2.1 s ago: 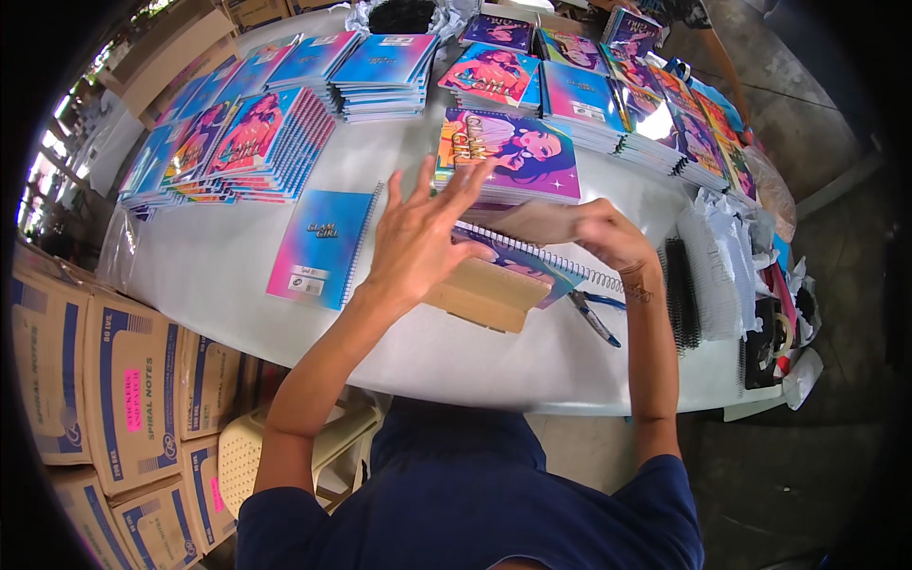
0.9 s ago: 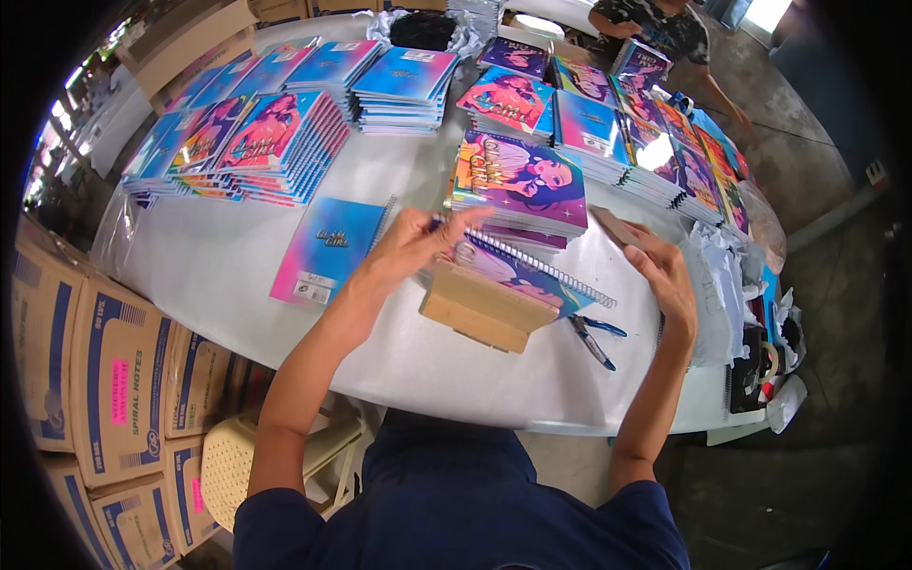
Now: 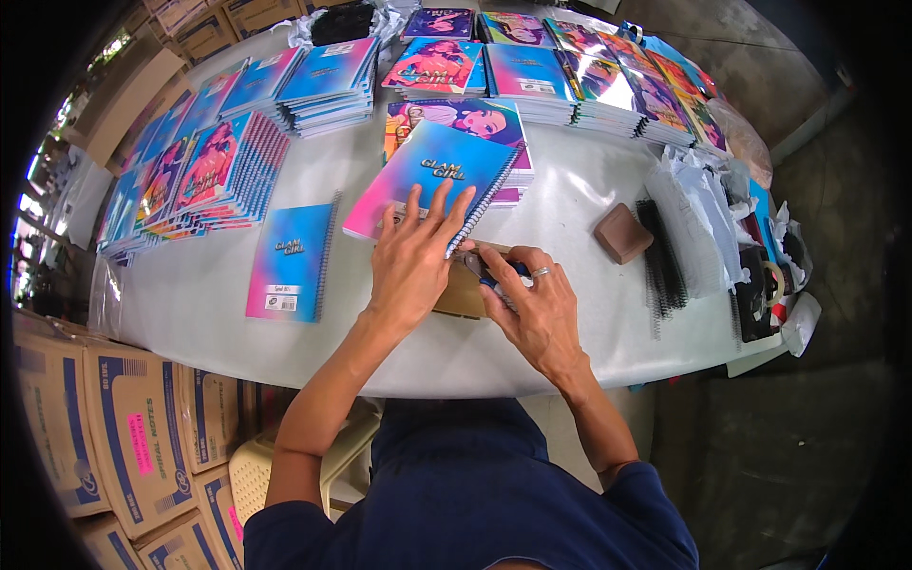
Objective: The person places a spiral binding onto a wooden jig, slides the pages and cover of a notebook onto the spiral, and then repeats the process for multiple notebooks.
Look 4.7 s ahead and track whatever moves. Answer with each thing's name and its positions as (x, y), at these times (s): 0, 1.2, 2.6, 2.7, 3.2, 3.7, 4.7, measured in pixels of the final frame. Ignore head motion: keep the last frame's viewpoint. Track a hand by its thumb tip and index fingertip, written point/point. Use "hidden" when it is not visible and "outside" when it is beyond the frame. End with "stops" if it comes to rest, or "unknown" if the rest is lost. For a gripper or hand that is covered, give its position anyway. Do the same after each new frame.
Glam Girl notebook: (432, 182) (222, 231) (293, 269) (294, 270) (286, 266) stops
Glam Girl notebook: (470, 125) (470, 125) (462, 133) (459, 136) (471, 114) (466, 219) (481, 240)
blue-handled pliers: (492, 276) (557, 237) (571, 250) stops
black spiral coil: (484, 201) (181, 245) (327, 259) stops
left hand: (433, 248)/(468, 188) (189, 283)/(190, 243) (304, 307)/(312, 273) (305, 305)/(316, 272) (357, 172)/(325, 129) (368, 208)/(388, 193) (406, 231)/(414, 187)
right hand: (485, 291)/(487, 250) (571, 246)/(575, 223) (517, 143)/(531, 149) (514, 146)/(529, 153) (525, 137)/(545, 135) (529, 257)/(542, 227) (523, 276)/(535, 254)

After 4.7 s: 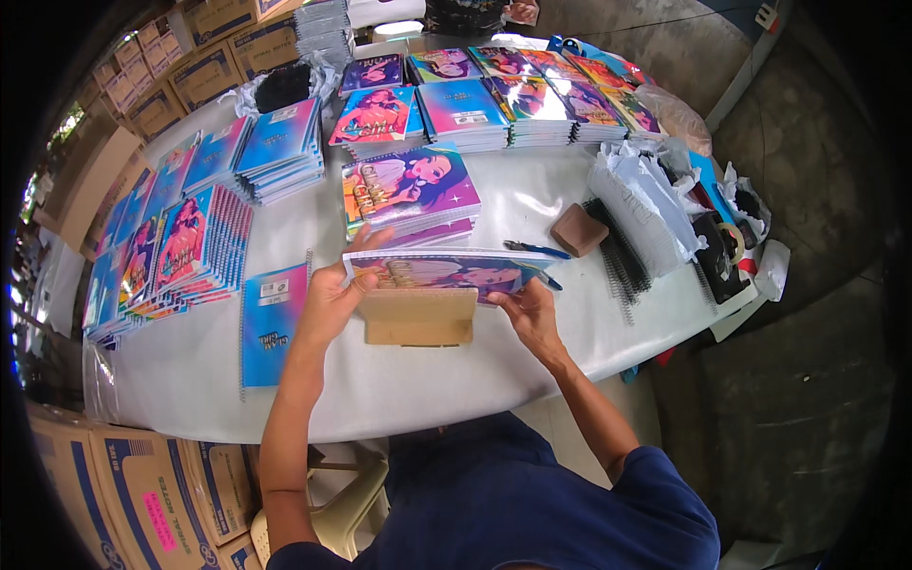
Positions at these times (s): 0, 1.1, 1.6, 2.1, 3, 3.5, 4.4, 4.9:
Glam Girl notebook: (445, 272) (422, 281) (410, 287) stops
brown rubbing pad: (579, 229) (579, 229) (579, 229) (579, 229) (504, 256) (533, 251) stops
black spiral coil: hidden (586, 217) (542, 248) (538, 253) (543, 284) (537, 276) (532, 253) (547, 248)
left hand: (376, 277)/(376, 236) (312, 288)/(262, 246) (488, 276)/(488, 225) (491, 278)/(490, 236) (484, 287)/(471, 204) (480, 276)/(476, 231) (479, 275)/(474, 241) (479, 276)/(474, 243)
right hand: (490, 297)/(496, 274) (577, 222)/(583, 218) (521, 260)/(514, 245) (512, 276)/(512, 267) (538, 250)/(515, 250) (526, 244)/(515, 240) (508, 269)/(507, 263) (514, 271)/(510, 262)

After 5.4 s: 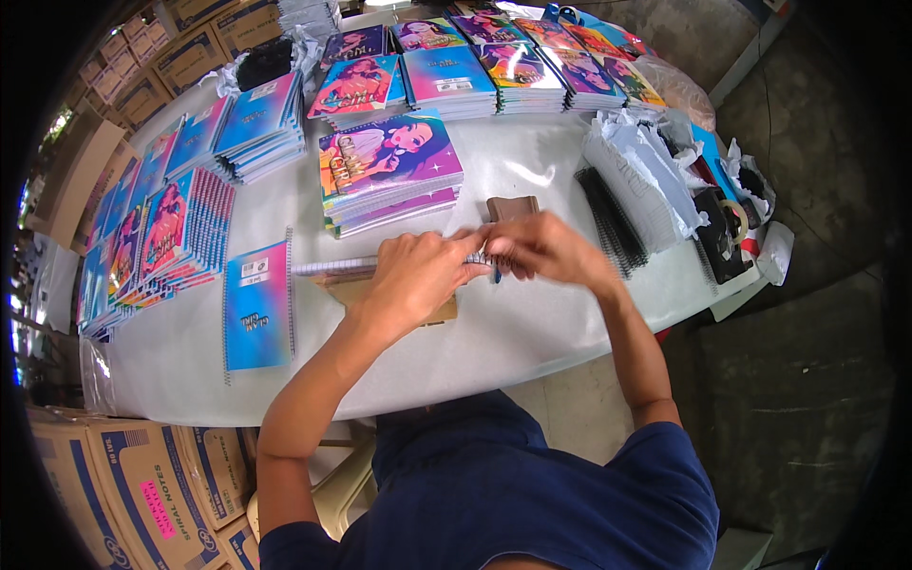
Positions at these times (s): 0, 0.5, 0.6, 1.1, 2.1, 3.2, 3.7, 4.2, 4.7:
Glam Girl notebook: (385, 268) (379, 267) (381, 266) (397, 262) (406, 262) (409, 257) (316, 188) (370, 224) (362, 225)
brown rubbing pad: (512, 211) (481, 233) (470, 224) (448, 215) (377, 232) (336, 225) (565, 192) (557, 199) (557, 199)
blue-handled pliers: (497, 272) (497, 272) (497, 272) (497, 272) (497, 272) (497, 272) (497, 272) (505, 228) (420, 302)
black spiral coil: (520, 255) (502, 251) (513, 243) (485, 239) (446, 242) (399, 242) (286, 159) (416, 234) (408, 228)
left hand: (486, 269)/(484, 218) (448, 263)/(443, 183) (451, 267)/(443, 182) (431, 267)/(406, 172) (364, 268)/(324, 181) (333, 259)/(288, 212) (235, 201)/(241, 148) (408, 280)/(401, 228) (383, 279)/(386, 220)
right hand: (499, 258)/(490, 238) (512, 220)/(490, 215) (502, 217)/(479, 215) (478, 212)/(458, 213) (412, 205)/(405, 213) (375, 203)/(390, 215) (524, 214)/(535, 207) (510, 255)/(510, 225) (437, 320)/(426, 287)

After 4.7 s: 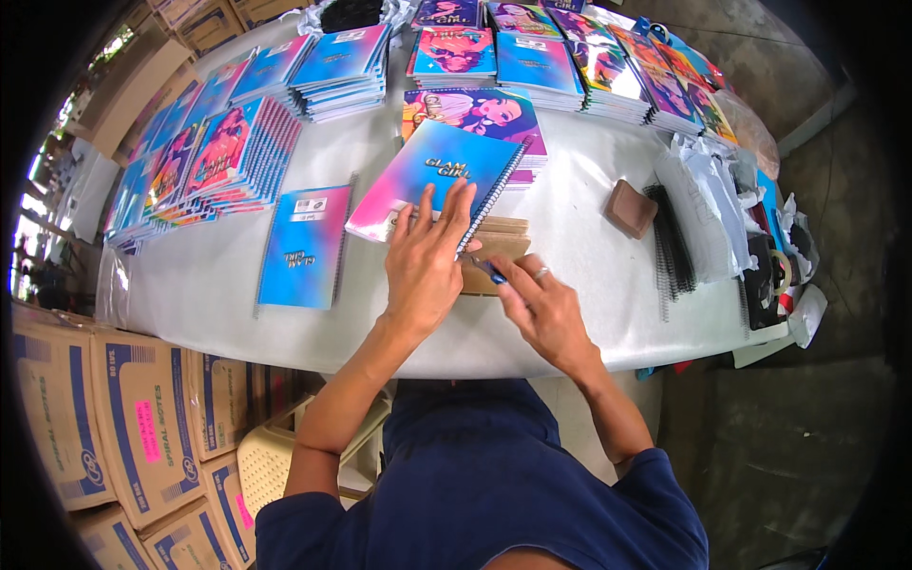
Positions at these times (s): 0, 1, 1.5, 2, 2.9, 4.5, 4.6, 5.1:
Glam Girl notebook: (436, 185) (309, 246) stops
Glam Girl notebook: (477, 115) (478, 123) (490, 108) (482, 219) (471, 223) (464, 227) (465, 228) (454, 233)
blue-handled pliers: (492, 272) (590, 235) stops
black spiral coil: (493, 197) (342, 239) (345, 238) stops
black spiral coil: hidden hidden hidden hidden (662, 202) (590, 222) (592, 223) (593, 247)
left hand: (452, 243)/(474, 184) (338, 264)/(324, 211) (409, 139)/(380, 100) (412, 220)/(412, 187) (334, 207)/(292, 163) (541, 227)/(554, 182) (557, 241)/(576, 194) (555, 266)/(557, 205)
right hand: (497, 295)/(495, 260) (533, 128)/(545, 136) (552, 117)/(560, 113) (541, 257)/(539, 221) (662, 205)/(661, 202) (578, 225)/(575, 222) (577, 233)/(576, 231) (620, 237)/(612, 186)

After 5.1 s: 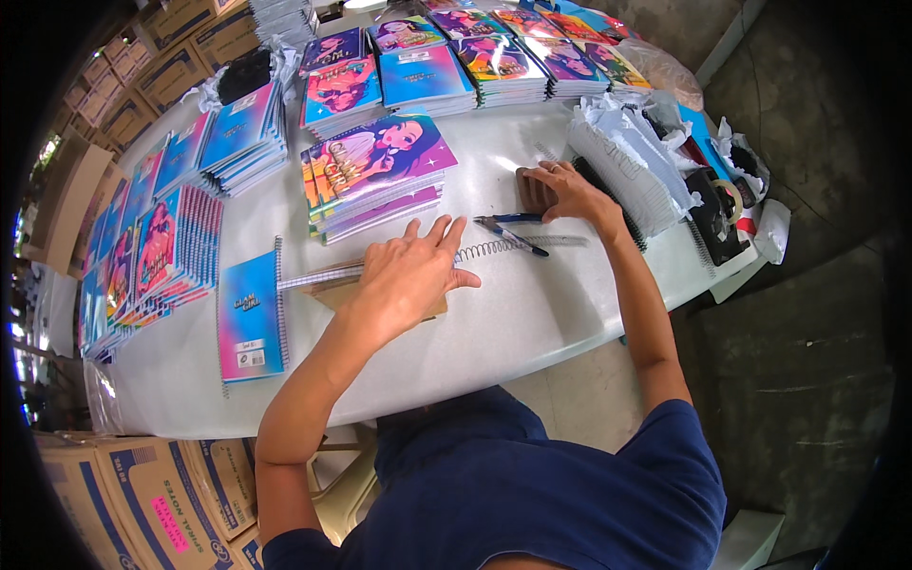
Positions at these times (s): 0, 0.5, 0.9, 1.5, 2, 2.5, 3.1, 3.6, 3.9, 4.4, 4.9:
Glam Girl notebook: (368, 274) (363, 273) (367, 270) (377, 264) (382, 266) (381, 260) (383, 258) (385, 257) (381, 260) (349, 252) (349, 243)
brown rubbing pad: (537, 191) (461, 221) (440, 225) (427, 215) (386, 229) (362, 222) (343, 232) (327, 229) (314, 244) (371, 133) (381, 131)
blue-handled pliers: (513, 231) (513, 231) (513, 231) (513, 231) (513, 231) (513, 231) (513, 231) (513, 231) (513, 231) (513, 231) (491, 224)
black spiral coil: (506, 245) (485, 239) (478, 237) (475, 231) (447, 234) (409, 235) (390, 238) (385, 240) (379, 246) (357, 228) (411, 245)
left hand: (471, 276)/(459, 215) (443, 261)/(414, 166) (427, 263)/(388, 168) (396, 264)/(357, 173) (368, 268)/(324, 183) (334, 270)/(259, 217) (321, 270)/(251, 228) (321, 270)/(257, 230) (318, 271)/(261, 234) (261, 238)/(280, 208) (402, 297)/(379, 247)
right hand: (547, 219)/(524, 171) (479, 212)/(464, 215) (468, 214)/(445, 217) (436, 199)/(431, 213) (401, 202)/(395, 208) (372, 213)/(374, 219) (353, 207)/(358, 220) (326, 228)/(338, 229) (313, 227)/(323, 229) (401, 152)/(402, 121) (489, 248)/(486, 222)

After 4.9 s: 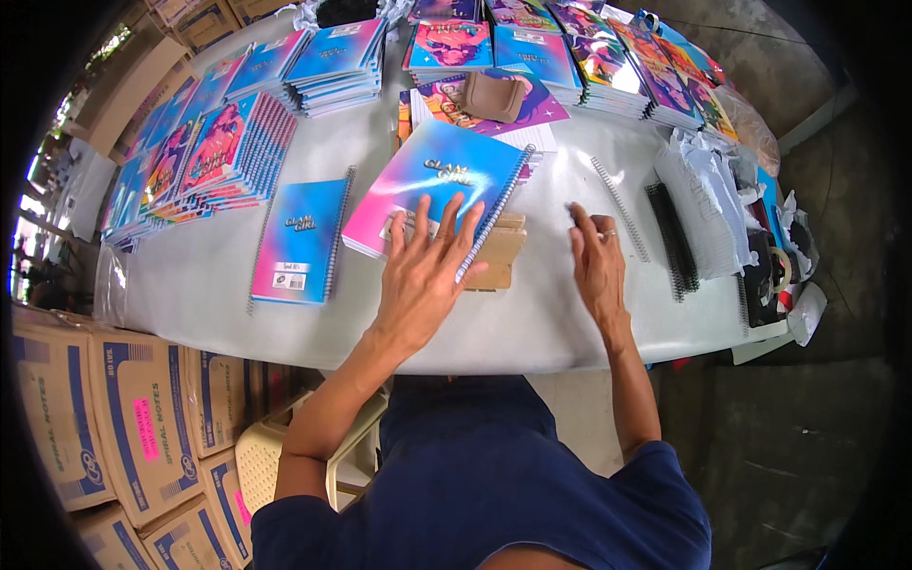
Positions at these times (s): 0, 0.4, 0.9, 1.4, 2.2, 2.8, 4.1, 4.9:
Glam Girl notebook: (437, 192) (439, 196) (278, 186) (267, 191) (291, 241) stops
Glam Girl notebook: (487, 108) (487, 108) (487, 108) (487, 108) (487, 108) (453, 112) (505, 181) (503, 212)
brown rubbing pad: (493, 97) (493, 97) (493, 97) (493, 97) (494, 92) (558, 196) (554, 240) hidden
blue-handled pliers: (577, 218) (493, 283) (569, 214) (579, 233) stops
black spiral coil: (494, 214) (492, 207) (275, 178) (296, 133) (343, 234) (334, 252) stops
left hand: (478, 261)/(474, 204) (467, 256)/(479, 204) (301, 187)/(266, 138) (190, 213)/(214, 141) (326, 212)/(319, 174) (403, 117)/(394, 128) (395, 191)/(403, 159) (412, 226)/(405, 166)
right hand: (565, 240)/(570, 214) (487, 297)/(498, 266) (563, 223)/(564, 221) (405, 217)/(415, 141) (489, 112)/(509, 79) (552, 227)/(575, 198) (567, 211)/(572, 209) (532, 255)/(540, 233)

